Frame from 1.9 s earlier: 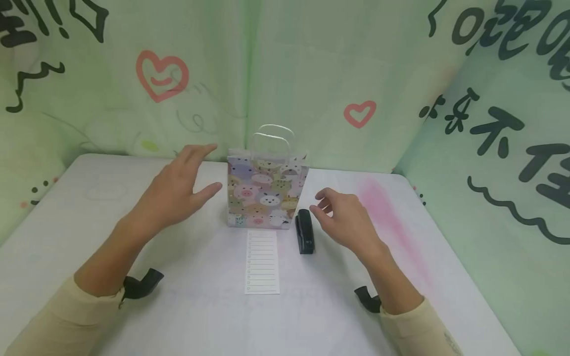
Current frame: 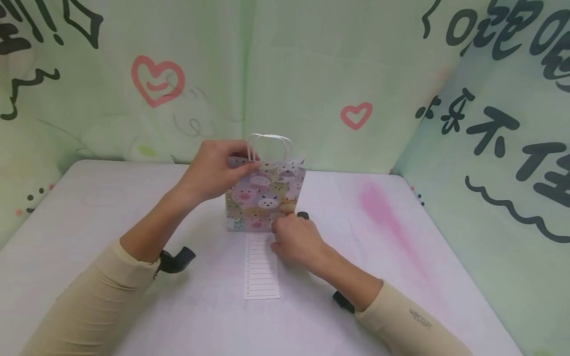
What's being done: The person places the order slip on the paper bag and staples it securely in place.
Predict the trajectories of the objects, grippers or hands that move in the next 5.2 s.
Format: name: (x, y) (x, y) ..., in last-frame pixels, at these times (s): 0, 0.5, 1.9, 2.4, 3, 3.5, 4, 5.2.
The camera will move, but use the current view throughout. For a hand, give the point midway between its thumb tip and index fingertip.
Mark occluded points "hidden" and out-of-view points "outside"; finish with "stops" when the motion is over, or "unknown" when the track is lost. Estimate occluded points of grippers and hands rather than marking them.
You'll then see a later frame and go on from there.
white lined order slip: (261, 265) (261, 266) (260, 273) (260, 246) (259, 211) (260, 201) (261, 195) (262, 193)

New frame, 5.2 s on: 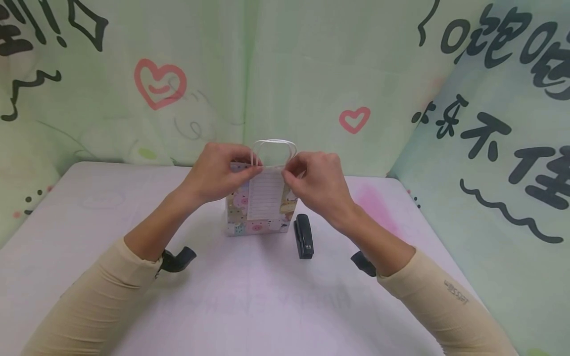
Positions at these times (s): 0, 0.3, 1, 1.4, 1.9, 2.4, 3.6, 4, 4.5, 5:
black stapler: (304, 236) (304, 236) (304, 236) (304, 236) (305, 236) (304, 235) (310, 228) (319, 206) (324, 172) (315, 153)
right hand: (291, 174) (291, 173) (297, 181) (306, 206) (314, 226) (311, 229) (316, 219) (326, 199) (330, 164) (317, 146)

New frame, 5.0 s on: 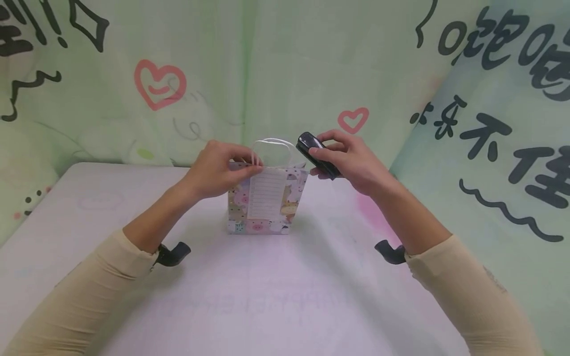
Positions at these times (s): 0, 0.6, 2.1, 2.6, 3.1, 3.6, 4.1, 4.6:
black stapler: (319, 155) (307, 145) (290, 137) (290, 138) (282, 139) (276, 141) (274, 144) (273, 147)
right hand: (320, 149) (308, 145) (293, 137) (296, 136) (292, 132) (284, 132) (283, 136) (281, 140)

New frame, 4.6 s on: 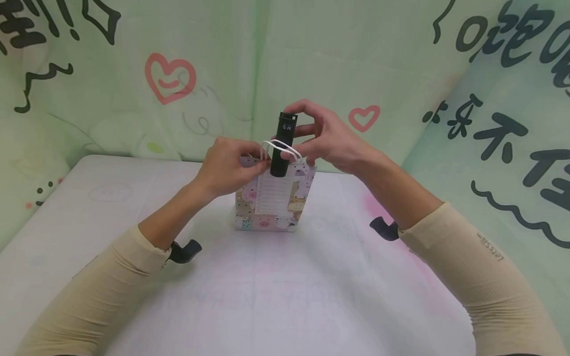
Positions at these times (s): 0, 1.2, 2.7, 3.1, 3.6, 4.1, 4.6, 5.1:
right hand: (291, 137) (291, 142) (286, 149) (285, 154) (284, 153) (287, 155) (286, 142) (287, 143)

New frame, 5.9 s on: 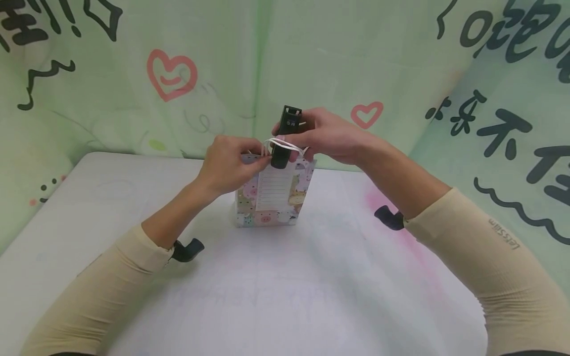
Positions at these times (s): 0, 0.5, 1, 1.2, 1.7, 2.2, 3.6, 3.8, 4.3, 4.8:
black stapler: (286, 137) (285, 140) (288, 144) (285, 147) (283, 140) (284, 138) (285, 141) (285, 140) (295, 122) (324, 126)
right hand: (285, 141) (286, 144) (291, 153) (290, 155) (287, 149) (286, 147) (288, 148) (289, 145) (298, 125) (329, 121)

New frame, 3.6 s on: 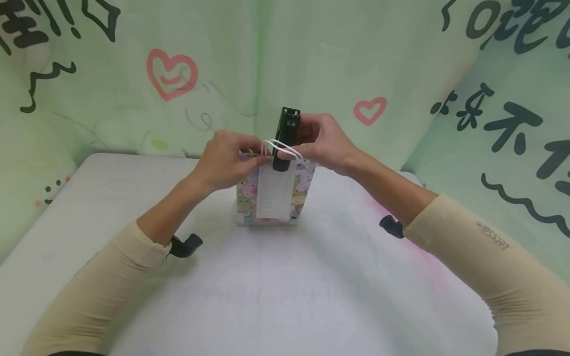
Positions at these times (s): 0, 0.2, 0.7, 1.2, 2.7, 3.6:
black stapler: (286, 139) (286, 139) (296, 120) (325, 124) (326, 233) (318, 242)
right hand: (289, 146) (289, 144) (298, 123) (330, 118) (332, 227) (324, 237)

